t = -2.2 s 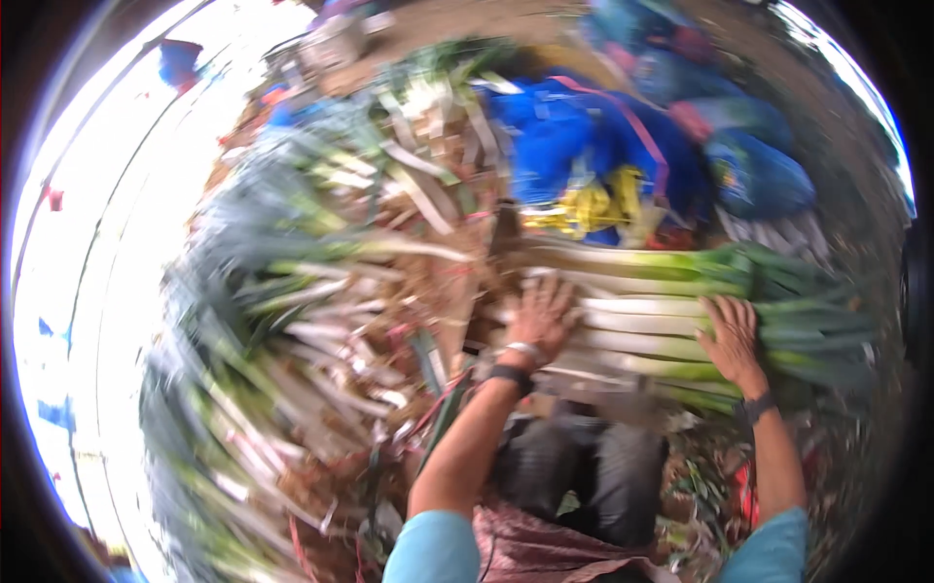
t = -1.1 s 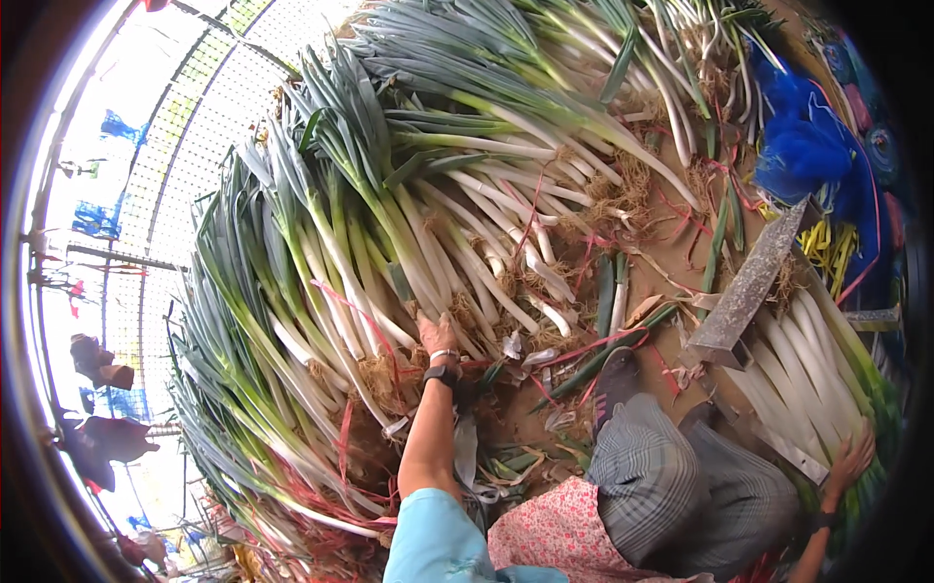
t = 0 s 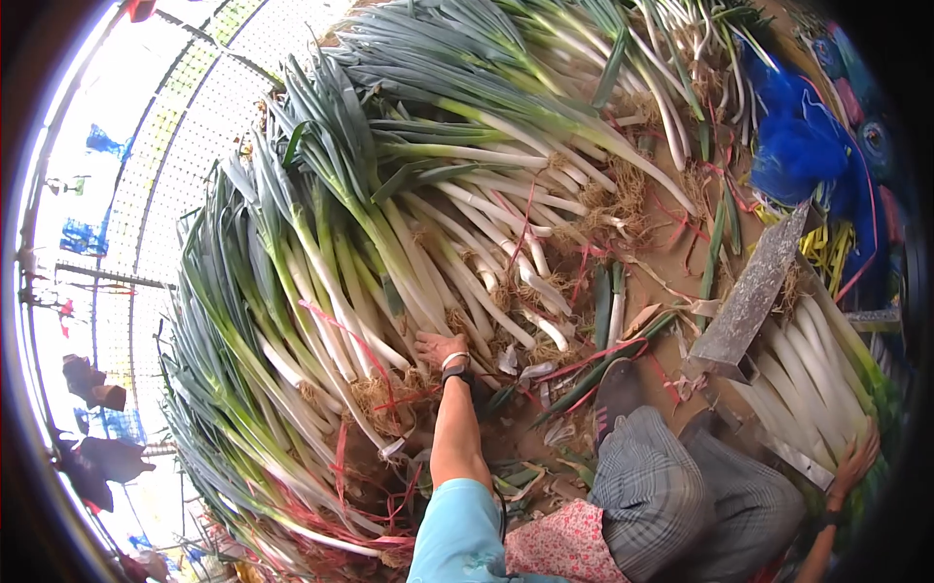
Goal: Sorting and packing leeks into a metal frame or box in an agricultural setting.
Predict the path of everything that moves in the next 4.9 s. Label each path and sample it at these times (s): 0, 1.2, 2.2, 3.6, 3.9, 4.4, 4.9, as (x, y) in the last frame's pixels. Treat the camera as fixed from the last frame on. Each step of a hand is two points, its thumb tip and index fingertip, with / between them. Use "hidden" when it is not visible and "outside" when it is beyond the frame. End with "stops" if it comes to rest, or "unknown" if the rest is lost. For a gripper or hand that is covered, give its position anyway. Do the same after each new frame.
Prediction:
pair of leeks: (384, 240) (305, 544) outside hidden hidden hidden hidden
left hand: (460, 336)/(419, 336) (415, 577)/(436, 577) (342, 504)/(351, 500) (618, 520)/(635, 508) (596, 496)/(607, 488) (561, 521)/(577, 491) (614, 563)/(638, 548)
right hand: (859, 438)/(873, 421) (524, 436)/(549, 372) unknown

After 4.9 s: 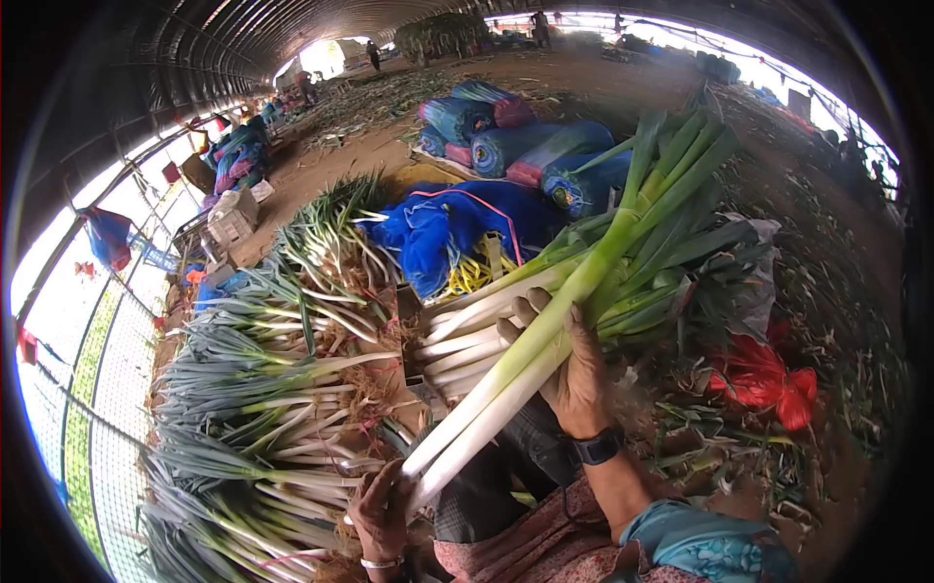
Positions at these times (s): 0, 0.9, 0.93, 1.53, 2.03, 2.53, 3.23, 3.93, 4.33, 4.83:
pair of leeks: (569, 313) (689, 289) (693, 291) (657, 278) (675, 270) (696, 283) (606, 364) (653, 322) (573, 232) (563, 288)
left hand: (405, 484)/(396, 466) (436, 460)/(431, 442) (445, 456)/(440, 438) (452, 447)/(446, 433) (464, 411)/(459, 399) (489, 385)/(489, 373) (406, 453)/(419, 442) (544, 423)/(544, 367) (488, 303)/(494, 256) (460, 352)/(469, 316)
right hand: (573, 310)/(543, 288) (672, 297)/(662, 285) (679, 295)/(674, 283) (622, 296)/(626, 288) (638, 298)/(634, 279) (666, 316)/(642, 286) (707, 310)/(697, 263) (702, 295)/(701, 257) (620, 217)/(613, 203) (600, 264)/(598, 246)

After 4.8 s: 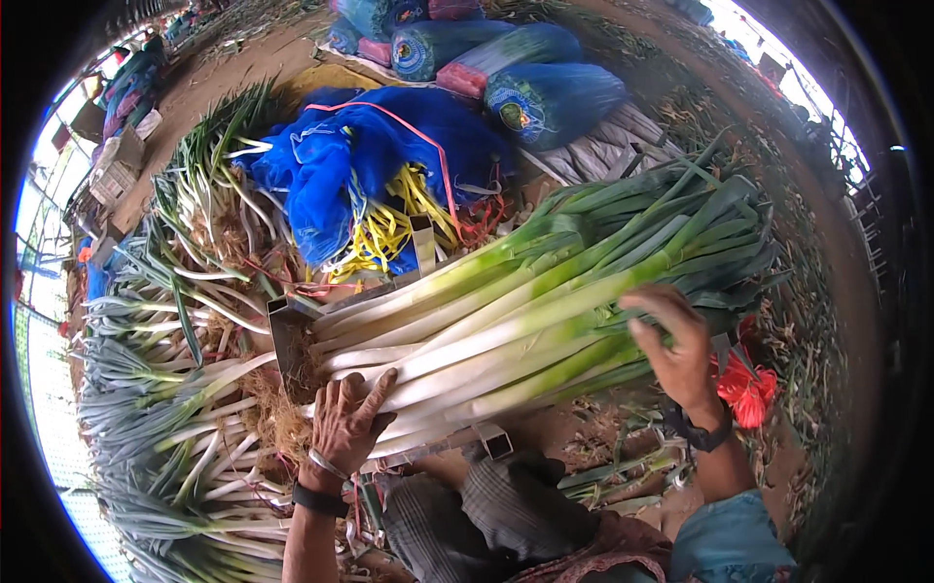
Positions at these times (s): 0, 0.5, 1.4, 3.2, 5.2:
pair of leeks: (547, 321) (508, 265) (524, 232) (444, 283) hidden
left hand: (384, 417)/(391, 371) (343, 358)/(342, 326) (324, 331)/(326, 327) (370, 377)/(365, 365) (305, 528)/(307, 524)
right hand: (631, 321)/(633, 286) (609, 246)/(577, 209) (591, 214)/(576, 199) (624, 281)/(593, 246) (604, 275)/(595, 247)

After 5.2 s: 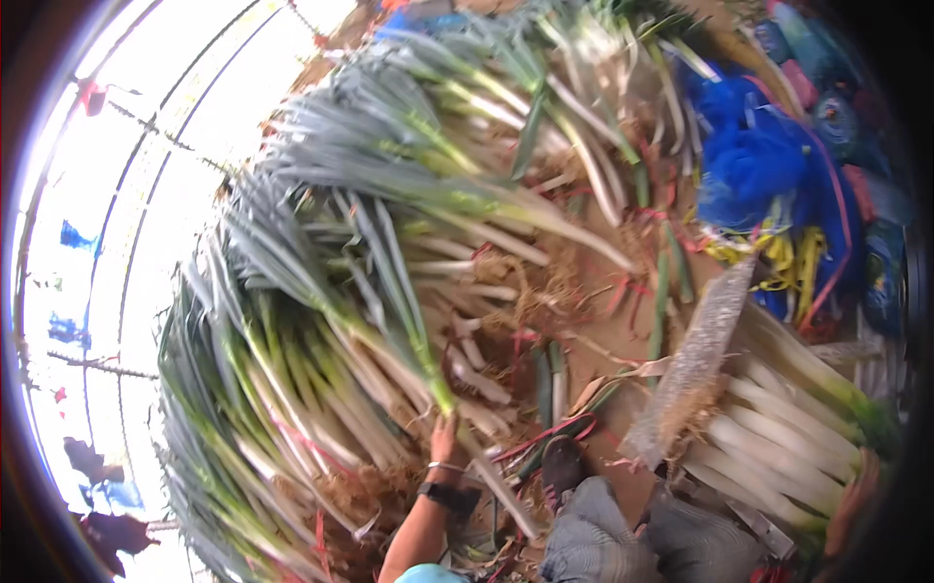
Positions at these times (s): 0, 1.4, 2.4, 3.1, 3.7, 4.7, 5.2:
single leek: (430, 376) (855, 404) (828, 382) (838, 376) (828, 373) stops
small bunch of leeks: (489, 201) (489, 201) (489, 201) (489, 201) (489, 201) (459, 215) (426, 206)
left hand: (453, 419)/(457, 415) (856, 417)/(879, 398) (744, 326)/(742, 316) (754, 397)/(765, 371) (749, 381)/(764, 358) (594, 249)/(580, 239) (526, 239)/(516, 243)
right hand: (852, 469)/(864, 446) (824, 469)/(844, 447) (854, 416)/(859, 376) (856, 411)/(864, 368) (861, 444)/(864, 428) (856, 468)/(857, 442) unknown

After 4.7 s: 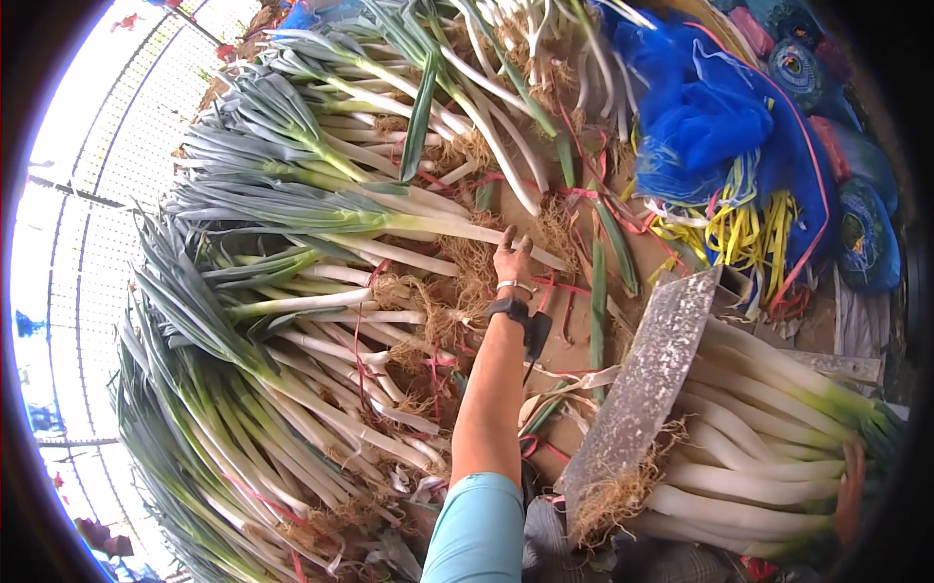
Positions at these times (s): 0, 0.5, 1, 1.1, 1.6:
small bunch of leeks: (382, 222) (346, 218) (346, 364) (345, 399) (312, 576)
left hand: (543, 237)/(527, 226) (460, 238)/(451, 241) (441, 452)/(439, 434) (426, 496)/(430, 484) outside

